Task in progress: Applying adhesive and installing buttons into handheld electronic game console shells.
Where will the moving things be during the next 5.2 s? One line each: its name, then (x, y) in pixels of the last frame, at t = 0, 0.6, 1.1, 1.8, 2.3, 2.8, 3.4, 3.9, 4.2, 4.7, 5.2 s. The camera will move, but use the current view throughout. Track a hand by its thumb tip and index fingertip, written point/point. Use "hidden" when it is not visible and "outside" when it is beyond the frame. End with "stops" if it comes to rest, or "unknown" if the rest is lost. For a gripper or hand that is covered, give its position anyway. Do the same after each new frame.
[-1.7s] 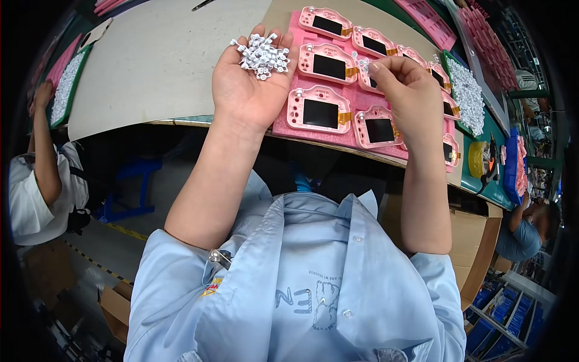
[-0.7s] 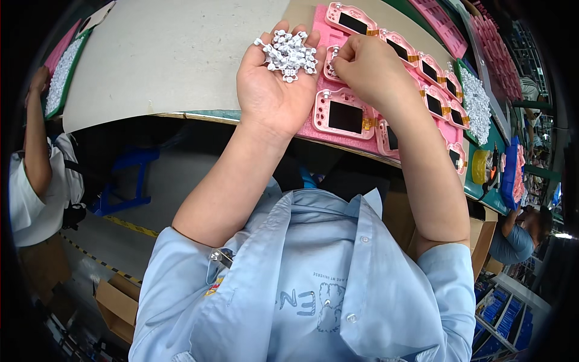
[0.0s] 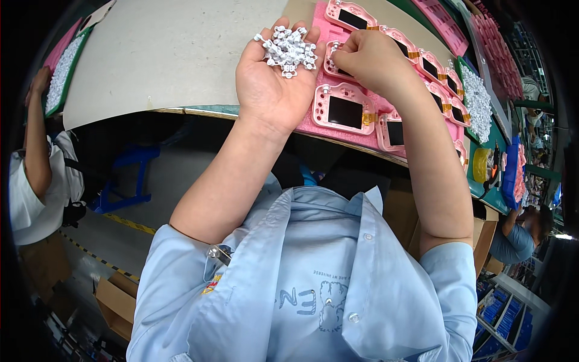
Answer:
bunch of white plastic buttons: (289, 51) (288, 51) (292, 51) (289, 52) (293, 55) (310, 59) (313, 64) (277, 60) (285, 69) stops
white plastic button strip: hidden hidden hidden hidden hidden hidden (339, 66) (335, 95) (328, 104) (322, 113) (322, 114)
left hand: (257, 36)/(277, 20) (262, 35)/(281, 20) (265, 35)/(284, 21) (266, 35)/(285, 21) (271, 35)/(293, 22) (288, 39)/(317, 24) (291, 44)/(319, 34) (257, 44)/(277, 29) (262, 53)/(284, 39) stops
right hand: (337, 60)/(347, 66) (344, 61)/(347, 64) (357, 76)/(341, 67) (362, 58)/(343, 50) (338, 61)/(331, 43) (337, 86)/(344, 61) (349, 80)/(352, 60) (346, 106)/(348, 93) (338, 114)/(339, 101) (336, 121)/(331, 112) (344, 125)/(334, 114)

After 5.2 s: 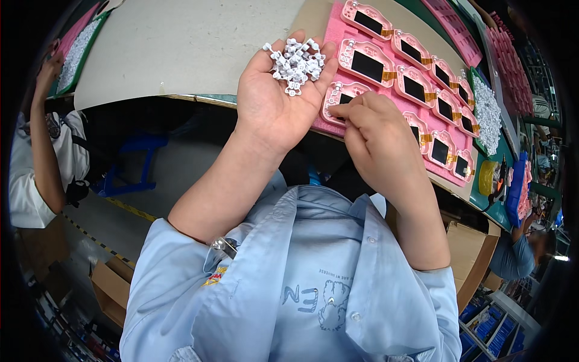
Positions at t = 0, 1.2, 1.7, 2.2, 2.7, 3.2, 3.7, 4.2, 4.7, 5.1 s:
bunch of white plastic buttons: (297, 64) (359, 97) (321, 77) (320, 79) (318, 79) (319, 79) (321, 79) (347, 98) (375, 142) (374, 159)
white plastic button strip: hidden (430, 70) (401, 72) (400, 78) (398, 80) (396, 83) (396, 80) (401, 81) stops
left hand: (276, 47)/(297, 33) (348, 65)/(374, 65) (305, 52)/(331, 43) stops
right hand: (351, 121)/(341, 110) (428, 86)/(426, 76) (413, 76)/(409, 69) (413, 84)/(408, 72) (410, 83)/(405, 75) (400, 87)/(400, 84) (413, 82)/(408, 72) (421, 112)/(419, 90) (402, 156)/(411, 133) (395, 167)/(402, 157)

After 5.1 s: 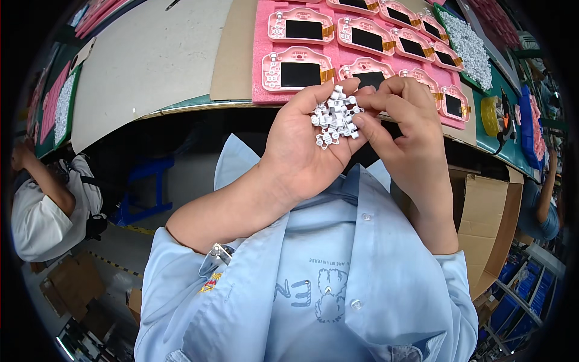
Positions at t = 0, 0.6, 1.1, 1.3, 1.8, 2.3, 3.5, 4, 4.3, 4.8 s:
bunch of white plastic buttons: (335, 117) (340, 136) (333, 134) (330, 134) (330, 135) (335, 140) stops
white plastic button strip: (354, 109) (403, 95) (350, 76) (350, 86) stops
white plastic button strip: hidden hidden hidden hidden hidden (355, 142) (403, 83) stops
left hand: (325, 87)/(354, 81) (337, 104)/(360, 98) (326, 108)/(351, 101) (324, 107)/(350, 100) (325, 108)/(350, 102) (332, 112)/(356, 108) (333, 116)/(355, 115) (332, 115)/(355, 112) (333, 115)/(355, 112) (336, 116)/(361, 113)
right hand: (364, 120)/(365, 106) (392, 107)/(398, 95) (363, 80)/(358, 67) (362, 87)/(355, 78) (373, 109)/(362, 97) (363, 147)/(362, 136) (412, 81)/(414, 81) (409, 93)/(408, 89) (417, 103)/(409, 96) (384, 141)/(378, 129)

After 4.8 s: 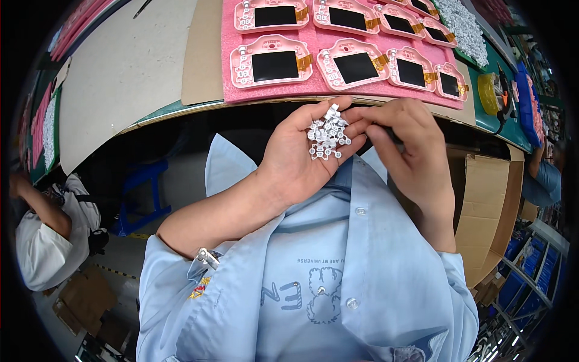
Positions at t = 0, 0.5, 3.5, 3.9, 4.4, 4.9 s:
bunch of white plastic buttons: (327, 133) (332, 144) (321, 138) (327, 138) (329, 146) (328, 143)
white plastic button strip: hidden hidden hidden hidden (343, 132) (365, 113)
left hand: (322, 105)/(348, 99) (332, 114)/(358, 112) (318, 111)/(341, 107) (324, 109)/(349, 105) (331, 113)/(359, 109) (328, 114)/(356, 111)
right hand: (376, 129)/(368, 117) (355, 137)/(349, 116) (440, 83)/(436, 77) (389, 136)/(382, 122) (356, 132)/(352, 120) (380, 116)/(376, 106)

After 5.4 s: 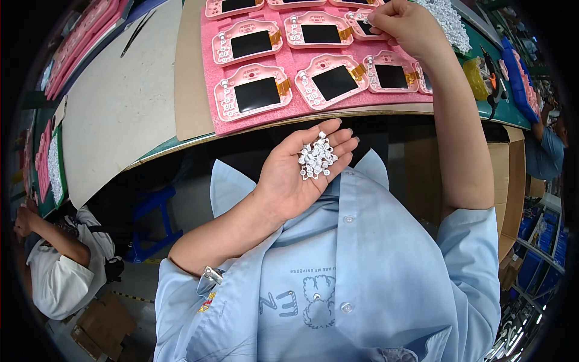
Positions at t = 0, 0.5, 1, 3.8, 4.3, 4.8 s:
white plastic button strip: (367, 24) (360, 23) (350, 24) (352, 30) stops
right hand: (374, 24)/(374, 27) (366, 25)/(367, 29) (354, 26)/(361, 28) (358, 33)/(355, 32) (366, 38)/(357, 36) (380, 61)/(357, 50)

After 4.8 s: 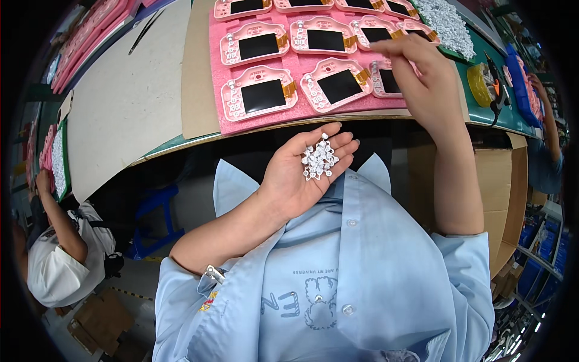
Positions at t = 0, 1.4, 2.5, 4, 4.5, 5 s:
bunch of white plastic buttons: (319, 158) (324, 155) (320, 158) hidden (315, 155) (309, 167)
white plastic button strip: hidden hidden (361, 138) (406, 37) stops
right hand: (390, 67)/(368, 55) (354, 155)/(352, 143) (368, 145)/(369, 129) (419, 46)/(418, 45) (415, 69)/(412, 60) (323, 171)/(316, 155)

